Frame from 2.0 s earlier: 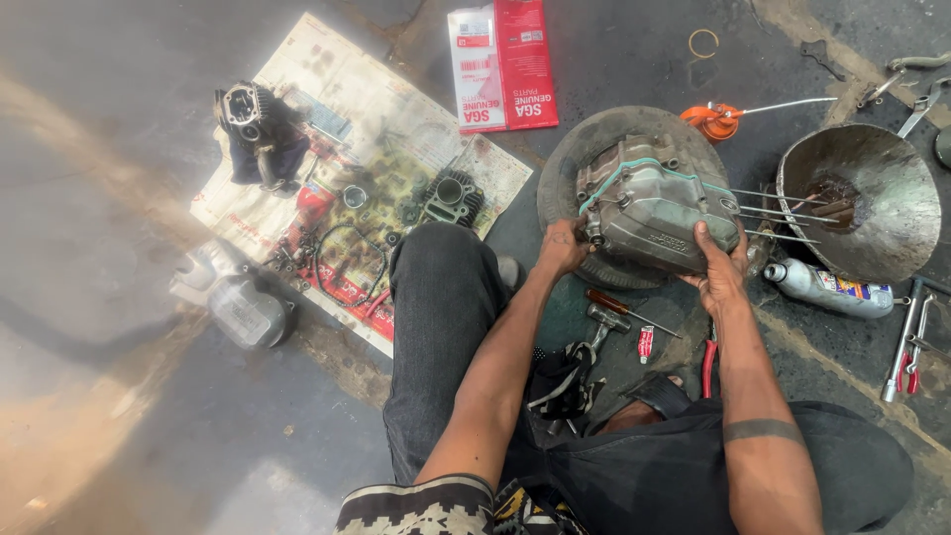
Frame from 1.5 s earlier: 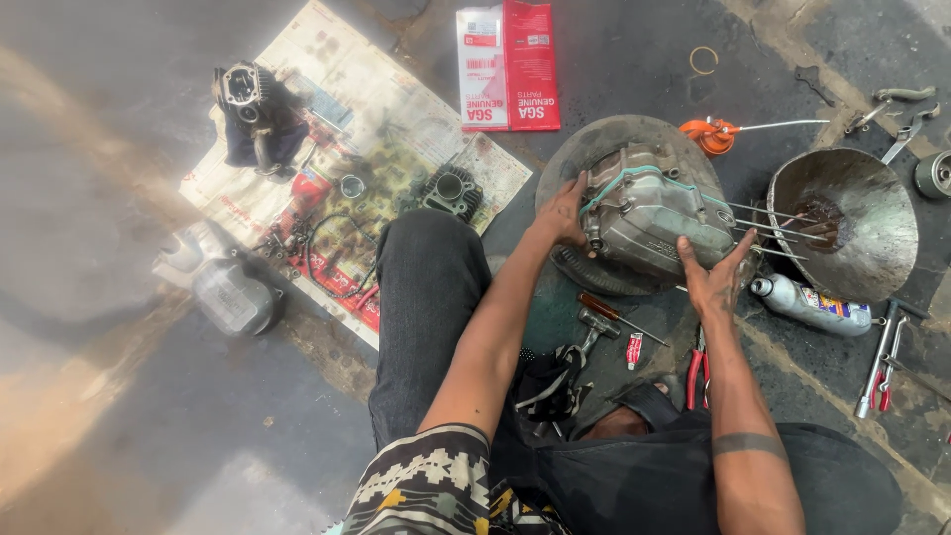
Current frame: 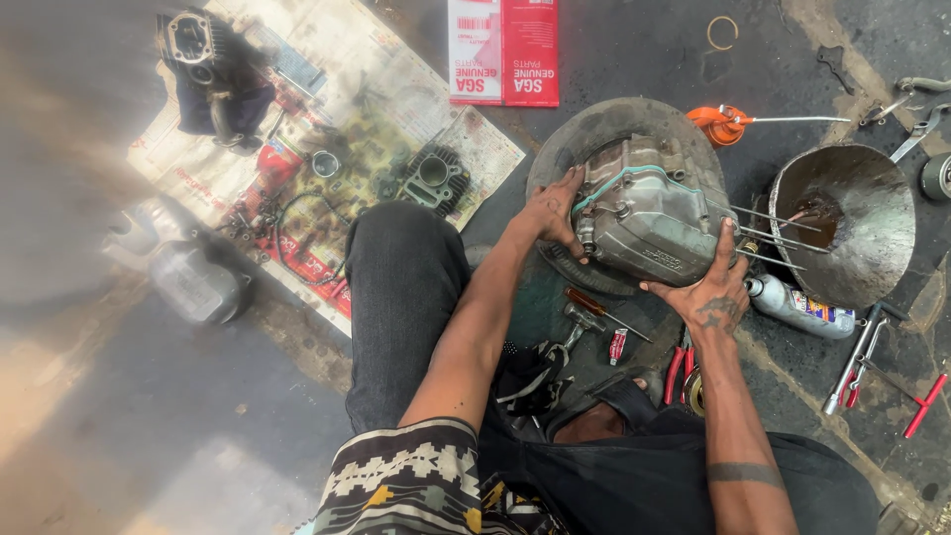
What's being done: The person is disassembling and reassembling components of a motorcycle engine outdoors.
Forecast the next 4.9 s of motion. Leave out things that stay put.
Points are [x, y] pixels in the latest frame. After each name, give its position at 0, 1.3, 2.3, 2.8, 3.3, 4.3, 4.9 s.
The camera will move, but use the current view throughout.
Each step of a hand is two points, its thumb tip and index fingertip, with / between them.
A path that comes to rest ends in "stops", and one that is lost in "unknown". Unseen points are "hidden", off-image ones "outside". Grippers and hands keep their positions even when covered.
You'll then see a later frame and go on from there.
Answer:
grey metal engine side cover: [654, 227] [650, 234] [649, 230] [650, 232] [657, 234] [666, 232] [669, 242]
steel hammer: [569, 345] [569, 345] [569, 345] [569, 345] [569, 345] [585, 375] [668, 359]
left hand: [577, 262]/[579, 165] [573, 226]/[586, 199] [576, 269]/[575, 166] [572, 268]/[581, 165] [577, 268]/[589, 167] [670, 254]/[728, 246] [653, 253]/[725, 244]
right hand: [641, 291]/[731, 221] [634, 293]/[720, 225] [641, 291]/[711, 228] [639, 279]/[704, 231] [645, 288]/[712, 234] [606, 331]/[596, 347] [709, 318]/[678, 325]

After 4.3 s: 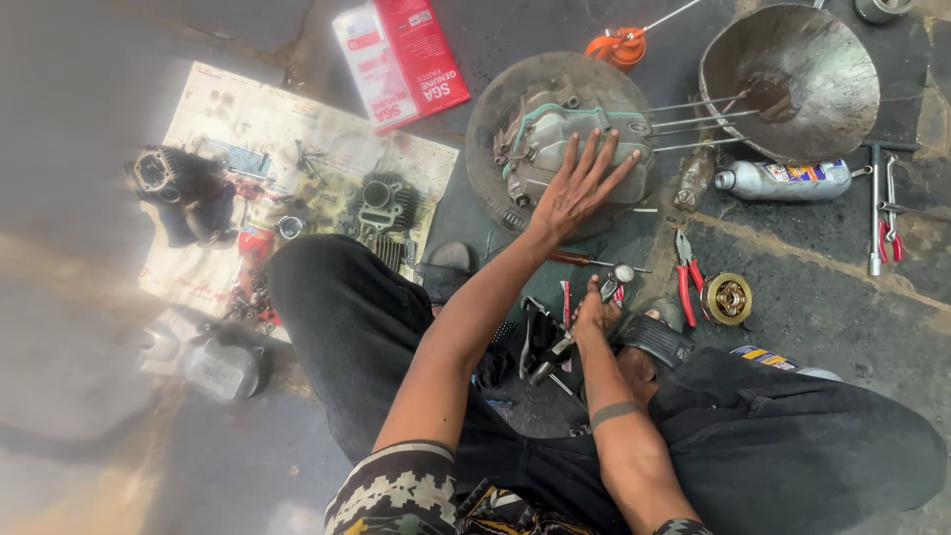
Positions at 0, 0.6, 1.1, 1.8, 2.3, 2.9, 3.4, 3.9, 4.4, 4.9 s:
steel hammer: [581, 324] [625, 279] [605, 270] [536, 276] [539, 271] [530, 268] [528, 262] [532, 270] [558, 345] [558, 345]
left hand: [596, 179]/[639, 148] [581, 185]/[631, 148] [529, 213]/[497, 167] [535, 199]/[520, 177] [513, 188]/[514, 207] [518, 183]/[524, 201] [522, 184]/[529, 199] [523, 186]/[528, 202] [525, 212]/[486, 147] [520, 221]/[502, 134]
right hand: [591, 275]/[588, 294] [657, 224]/[635, 242] [646, 230]/[619, 243] [522, 263]/[530, 246] [524, 257]/[533, 235] [515, 257]/[525, 233] [517, 254]/[525, 232] [511, 262]/[522, 244] [592, 231]/[655, 197] [600, 226]/[620, 139]

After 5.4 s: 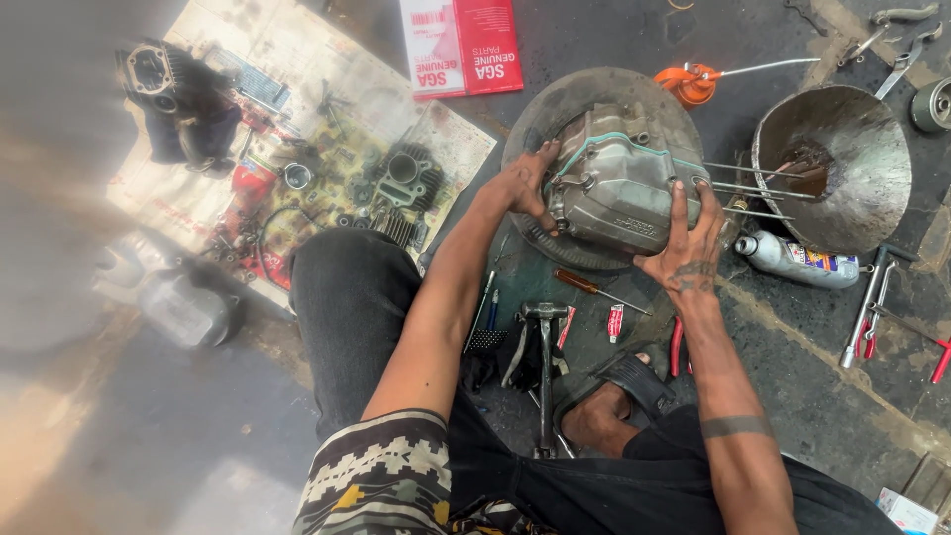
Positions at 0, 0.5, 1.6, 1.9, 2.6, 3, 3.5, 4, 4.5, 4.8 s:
steel hammer: [545, 361] [545, 361] [613, 298] [607, 287] [620, 285] [633, 280] [632, 288] [535, 374] [507, 386] [507, 386]
black patterned rag: [528, 354] [528, 354] [528, 354] [528, 354] [528, 354] [528, 354] [528, 354] [528, 354] [531, 377] [540, 392]
left hand: [550, 233]/[553, 141] [551, 232]/[556, 139] [555, 226]/[557, 137] [553, 229]/[556, 142] [555, 227]/[559, 144] [553, 223]/[558, 144] [554, 224]/[560, 150] [568, 245]/[527, 197] [525, 345]/[526, 341] [533, 368]/[533, 356]
right hand: [631, 258]/[679, 184] [622, 249]/[711, 258] [606, 273]/[610, 272] [595, 257]/[608, 257] [609, 251]/[622, 253] [624, 245]/[637, 245] [625, 250]/[634, 250] [537, 331]/[552, 337] [532, 363]/[535, 355] [531, 377]/[536, 368]

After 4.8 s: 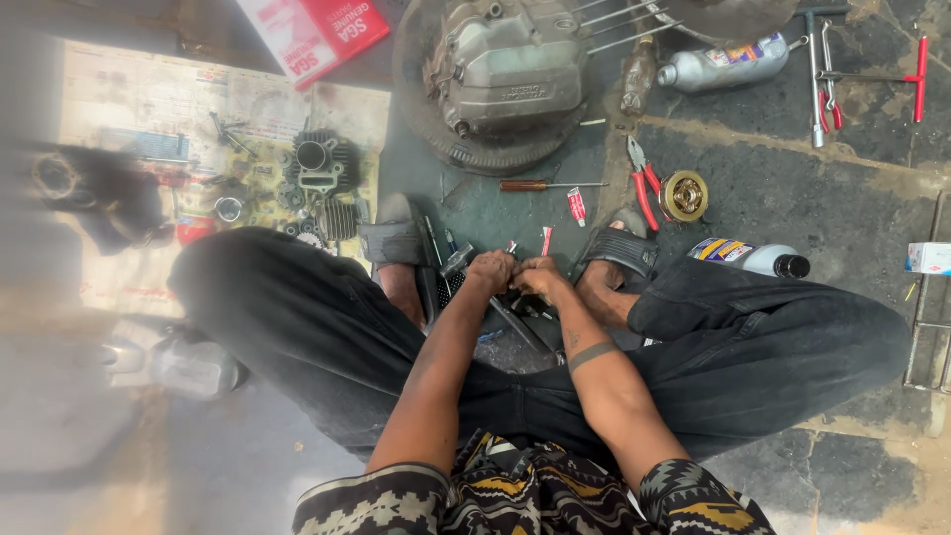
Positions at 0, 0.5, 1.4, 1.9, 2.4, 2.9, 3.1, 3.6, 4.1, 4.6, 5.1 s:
grey metal engine side cover: [516, 74] [516, 74] [536, 69] [509, 57] [501, 60] [501, 62] [498, 61] [492, 71] stops
left hand: [511, 275]/[507, 265] [508, 291]/[511, 280] [457, 107]/[457, 118] [434, 68]/[443, 92] [456, 59]/[439, 86] [453, 67]/[437, 65] [452, 66]/[436, 60] [595, 97]/[589, 83] [585, 104]/[596, 41] [341, 32]/outside [327, 314]/[310, 310]
right hand: [511, 283]/[512, 274] [546, 240]/[559, 237] [550, 121]/[583, 109] [504, 120]/outside [505, 121]/outside [503, 127]/outside [503, 127]/outside [480, 115]/outside [608, 122]/[637, 121] [498, 90]/[499, 51] [535, 254]/[531, 242]

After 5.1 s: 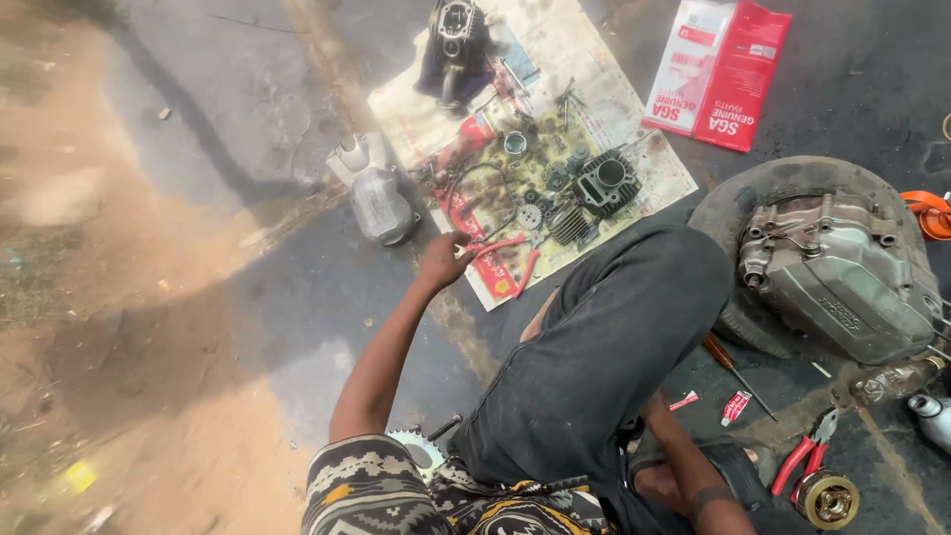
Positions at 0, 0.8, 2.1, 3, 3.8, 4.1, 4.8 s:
bunch of long steel bolts: [571, 101] [549, 100] [558, 83] [459, 94] [484, 90] [498, 103] [480, 79]
left hand: [476, 252]/[467, 237] [541, 126]/[540, 120] [556, 97]/[558, 111] [461, 119]/[461, 124] [495, 110]/[488, 111] [527, 118]/[507, 127] [485, 102]/[475, 99]
right hand: [622, 383]/[627, 371] [593, 160]/[591, 156] [566, 120]/[565, 105] [579, 99]/[578, 93] [562, 110]/[562, 113] [543, 116]/[555, 114] [509, 125]/[511, 117]

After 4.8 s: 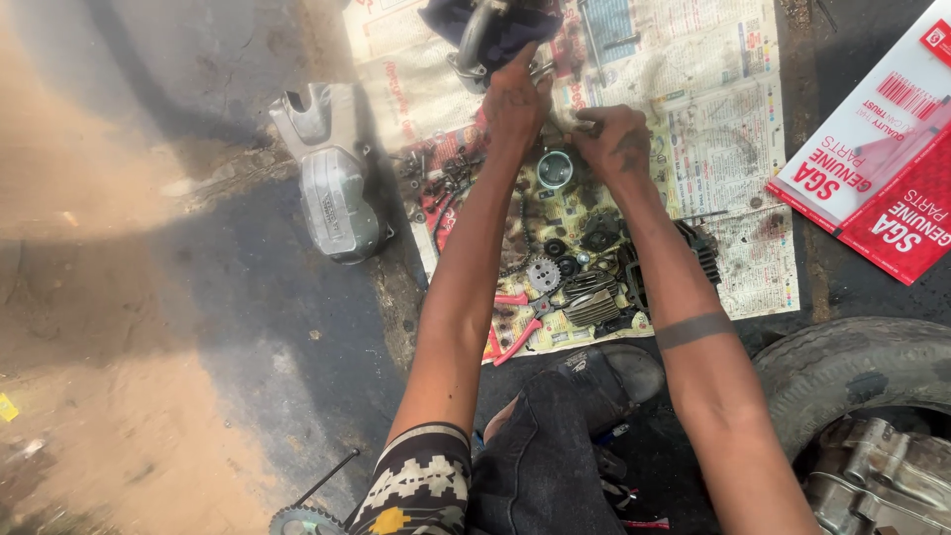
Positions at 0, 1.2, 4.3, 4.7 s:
bunch of long steel bolts: [535, 73] [587, 43] outside outside
left hand: [544, 74]/[530, 59] [595, 43]/[579, 40] outside outside
right hand: [573, 129]/[580, 114] [687, 140]/[690, 149] outside outside

